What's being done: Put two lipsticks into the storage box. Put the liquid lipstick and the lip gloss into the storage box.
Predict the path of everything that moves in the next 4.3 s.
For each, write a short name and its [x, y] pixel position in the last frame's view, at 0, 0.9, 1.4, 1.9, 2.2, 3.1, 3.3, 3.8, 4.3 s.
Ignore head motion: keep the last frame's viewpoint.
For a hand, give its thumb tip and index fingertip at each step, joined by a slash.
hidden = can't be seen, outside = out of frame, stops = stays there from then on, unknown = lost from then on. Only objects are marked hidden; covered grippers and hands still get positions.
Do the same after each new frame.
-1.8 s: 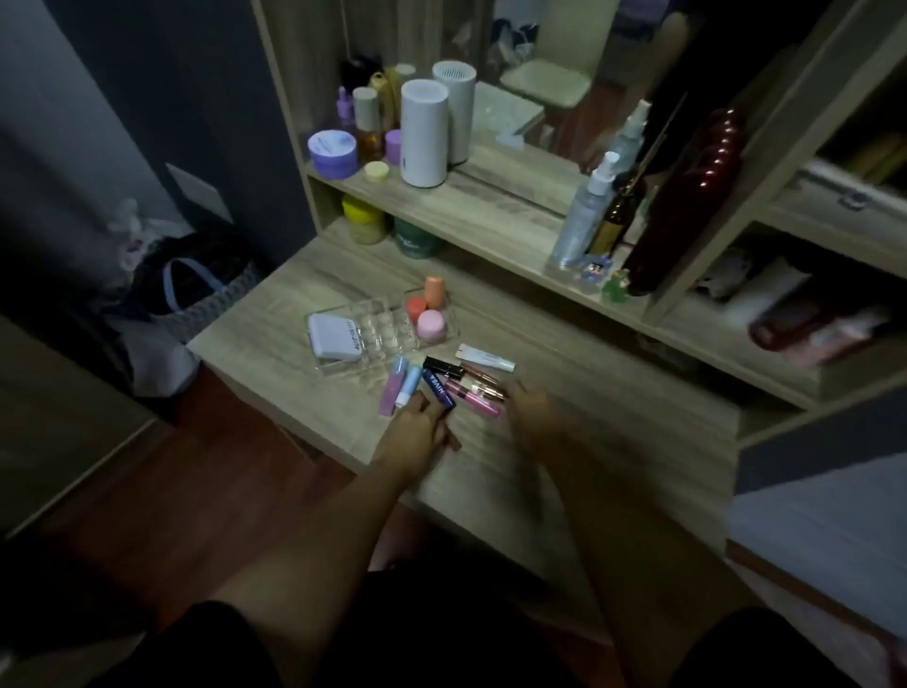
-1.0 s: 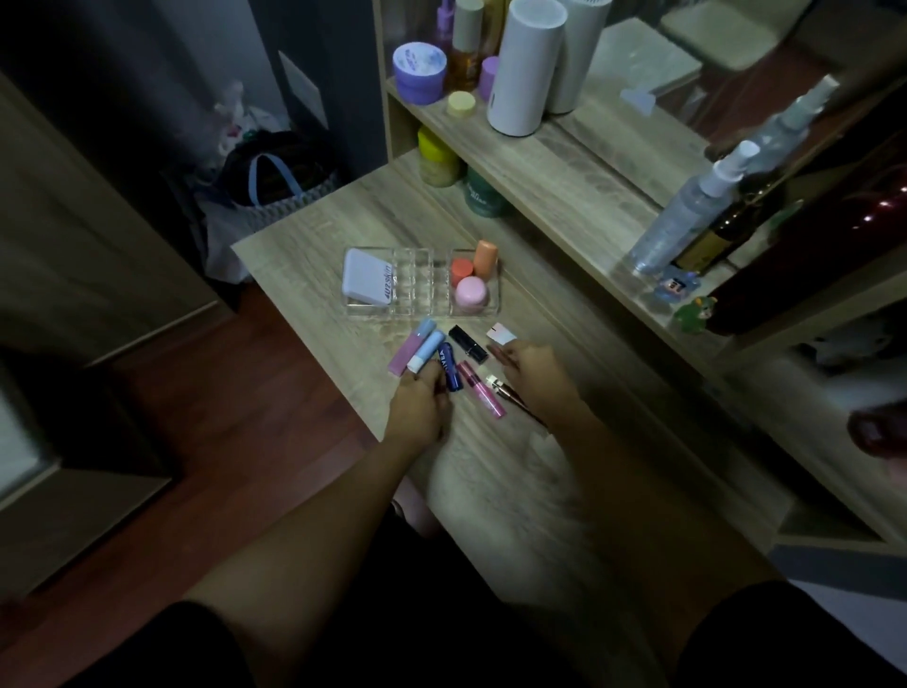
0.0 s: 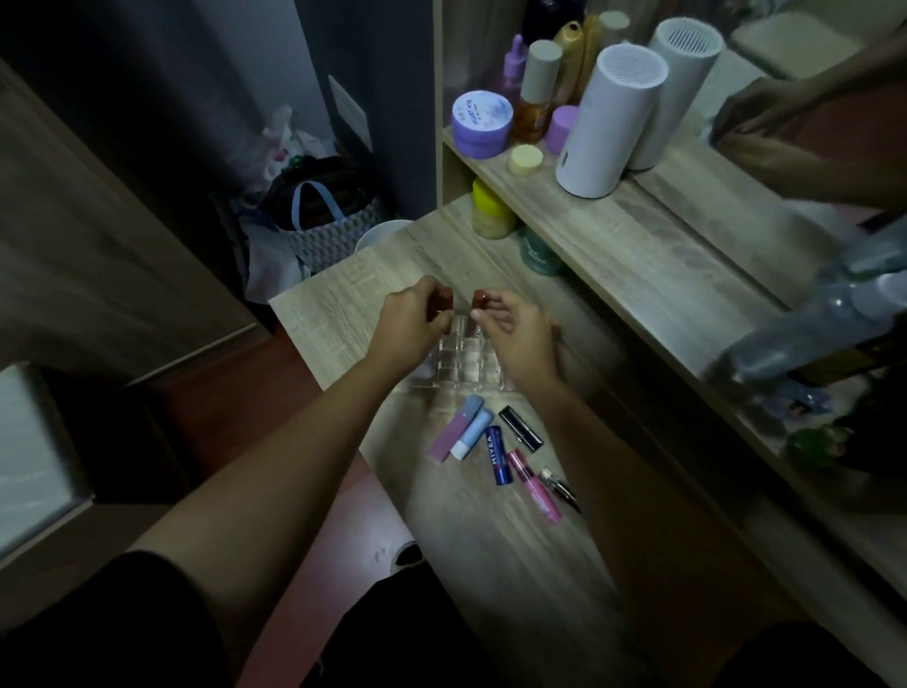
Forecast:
slim red-brown lipstick: [479, 302] [469, 319] stops
purple liquid lipstick with blue cap: [456, 427] [456, 427] [456, 427] [467, 436] [464, 431] [429, 339] [436, 338] [451, 346] [460, 380]
gold mascara with silver cap: [560, 489] [560, 489] [560, 489] [576, 511] [587, 512] [511, 332] [511, 324] [506, 325] [508, 339]
left hand: [447, 311]/[440, 297] [453, 355]/[443, 331] [452, 442]/[445, 422] [466, 455]/[455, 436] [459, 441]/[454, 435] [450, 333]/[433, 328] [454, 337]/[438, 329] [460, 349]/[439, 337] [463, 373]/[437, 361]
right hand: [478, 316]/[483, 295] [517, 355]/[516, 329] [580, 459]/[571, 438] [561, 491]/[562, 464] [566, 469]/[563, 442] [517, 317]/[519, 288] [514, 321]/[515, 294] [503, 328]/[505, 305] [534, 356]/[541, 325]

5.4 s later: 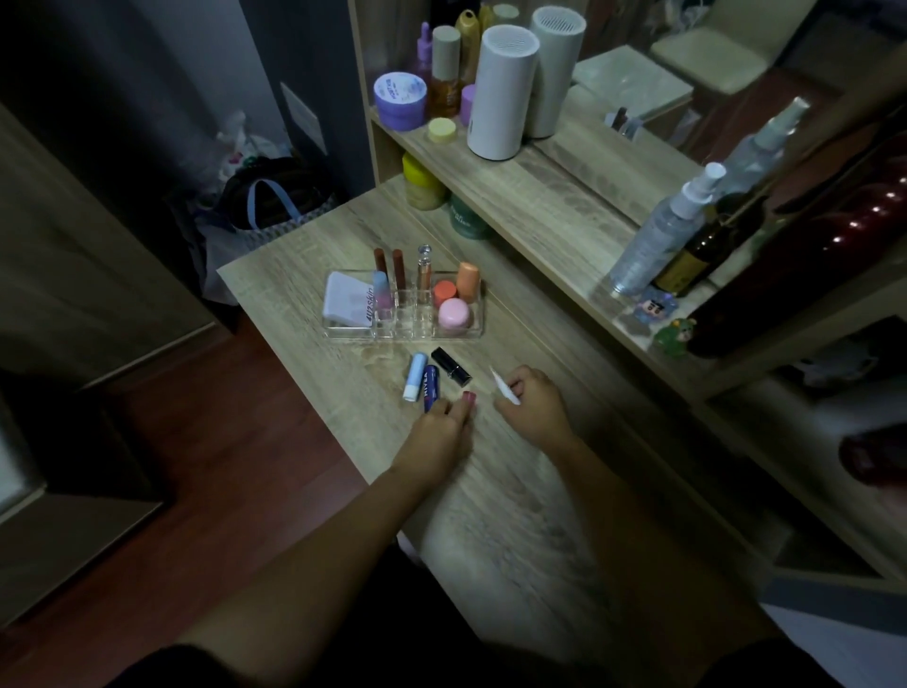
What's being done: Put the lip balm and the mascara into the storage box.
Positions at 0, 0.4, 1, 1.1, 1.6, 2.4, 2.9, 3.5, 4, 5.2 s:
pink lip gloss: [468, 400] [413, 369] [396, 304] [398, 295] stops
white squeeze tube: [506, 387] [476, 366] [444, 286] [437, 278] [430, 283] [420, 288] stops
light blue lip balm: [414, 377] [414, 377] [414, 377] [414, 377] [414, 377] [414, 377] [413, 370] [396, 378] [374, 316] [382, 313]
dark blue Nivea lip balm: [431, 386] [431, 386] [431, 386] [431, 386] [431, 386] [431, 386] [431, 388] [432, 389] [417, 322] [401, 312]
black lipstick: [451, 366] [451, 366] [451, 366] [451, 366] [451, 366] [451, 366] [451, 366] [451, 366] hidden [430, 337]
left hand: [468, 423]/[464, 401] [422, 377]/[418, 346] [392, 287]/[385, 282] [397, 280]/[390, 274] [403, 274]/[401, 261] [386, 299]/[386, 290] [409, 396]/[415, 382] [401, 386]/[387, 389] [379, 330]/[369, 326] [375, 331]/[366, 323]
right hand: [499, 399]/[506, 389] [485, 337]/[466, 338] [453, 284]/[449, 275] [451, 276]/[448, 266] [438, 286]/[438, 274] [451, 312]/[453, 294] [431, 394]/[436, 378] [426, 393]/[439, 378] [411, 333]/[424, 316] [415, 335]/[423, 315]

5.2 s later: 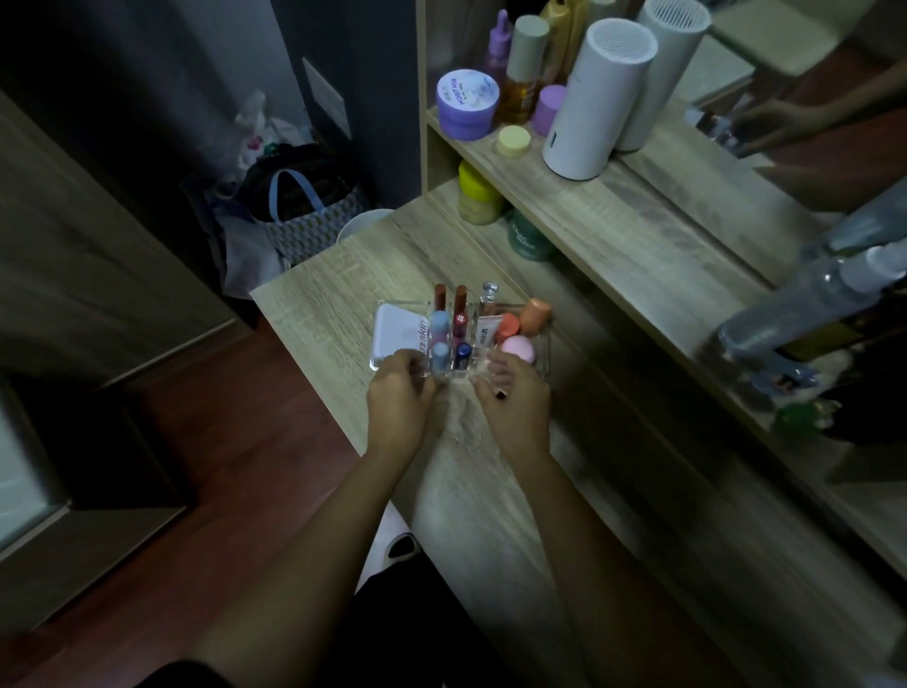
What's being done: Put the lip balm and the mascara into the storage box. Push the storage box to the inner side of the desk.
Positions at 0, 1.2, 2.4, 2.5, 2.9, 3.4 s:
slim red-brown lipstick: [439, 298] [439, 298] [440, 296] [441, 297] [451, 304] [553, 363]
slim red-brown lipstick: [461, 299] [461, 299] [461, 298] [461, 299] [472, 309] [572, 375]
purple liquid lipstick with blue cap: [439, 325] [439, 325] [441, 323] [440, 323] [447, 331] [537, 385]
gold mascara with silver cap: [486, 299] [486, 299] [488, 297] [489, 299] [501, 312] [602, 388]
pink lip gloss: [459, 326] [459, 326] [460, 324] [461, 325] [469, 335] [555, 397]
white squeeze tube: [486, 332] [486, 332] [487, 330] [488, 330] [496, 343] [585, 419]
light blue lip balm: [439, 356] [439, 356] [440, 355] [442, 354] [445, 363] [522, 417]
dark blue Nivea lip balm: [462, 356] [462, 356] [462, 355] [463, 355] [468, 366] [543, 429]
black lipstick: [499, 390] [487, 351] [483, 356] [484, 356] [489, 367] [563, 440]
clear cosmetics storage box: [461, 342] [461, 342] [461, 342] [462, 342] [468, 352] [547, 413]
left hand: [433, 376]/[422, 365] [474, 439]/[466, 399] [422, 379]/[394, 331] [421, 376]/[395, 327] [425, 377]/[398, 324] [490, 424]/[492, 367]
right hand: [478, 382]/[486, 357] [494, 359]/[501, 332] [489, 383]/[540, 324] [492, 383]/[542, 324] [500, 396]/[544, 351] [563, 473]/[622, 441]

